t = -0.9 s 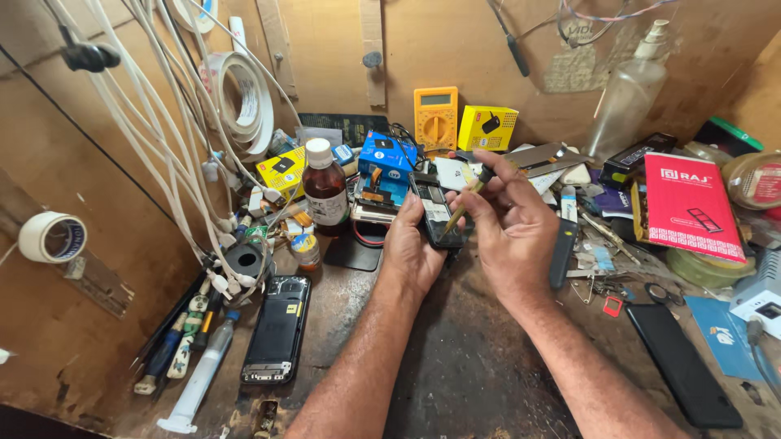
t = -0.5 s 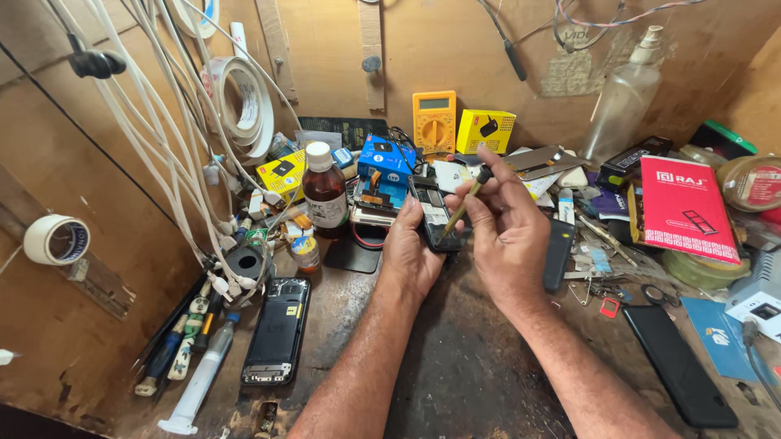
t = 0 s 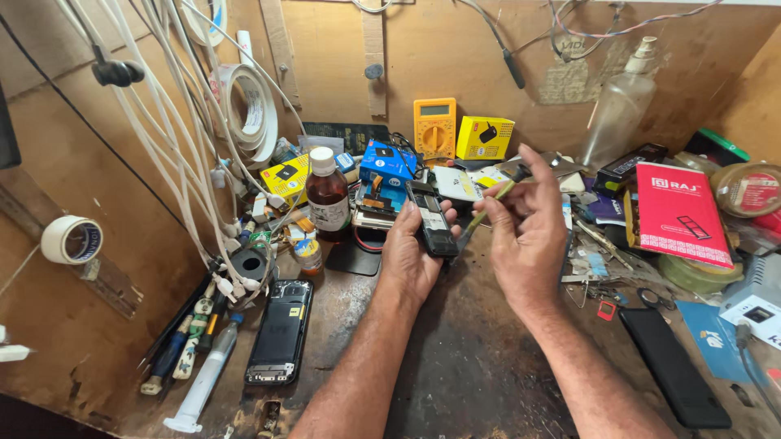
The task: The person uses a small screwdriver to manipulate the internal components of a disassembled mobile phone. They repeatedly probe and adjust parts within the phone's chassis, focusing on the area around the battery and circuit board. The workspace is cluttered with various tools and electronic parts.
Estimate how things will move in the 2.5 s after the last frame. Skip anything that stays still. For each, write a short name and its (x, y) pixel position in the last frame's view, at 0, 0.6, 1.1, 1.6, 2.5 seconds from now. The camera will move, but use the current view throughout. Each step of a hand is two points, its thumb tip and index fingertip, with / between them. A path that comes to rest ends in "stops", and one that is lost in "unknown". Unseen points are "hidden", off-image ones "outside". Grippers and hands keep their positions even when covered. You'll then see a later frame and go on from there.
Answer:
opened black mobile phone: (432, 219) (436, 225) (443, 213) (456, 213) (441, 211)
small yellow screwdriver: (492, 205) (522, 206) (527, 205) (542, 207) (509, 204)
left hand: (409, 206)/(423, 194) (427, 202)/(435, 197) (483, 229)/(464, 219) (477, 235)/(464, 221) (470, 225)/(465, 218)
right hand: (489, 199)/(523, 151) (523, 197)/(554, 167) (528, 197)/(558, 171) (546, 195)/(580, 170) (503, 209)/(508, 202)

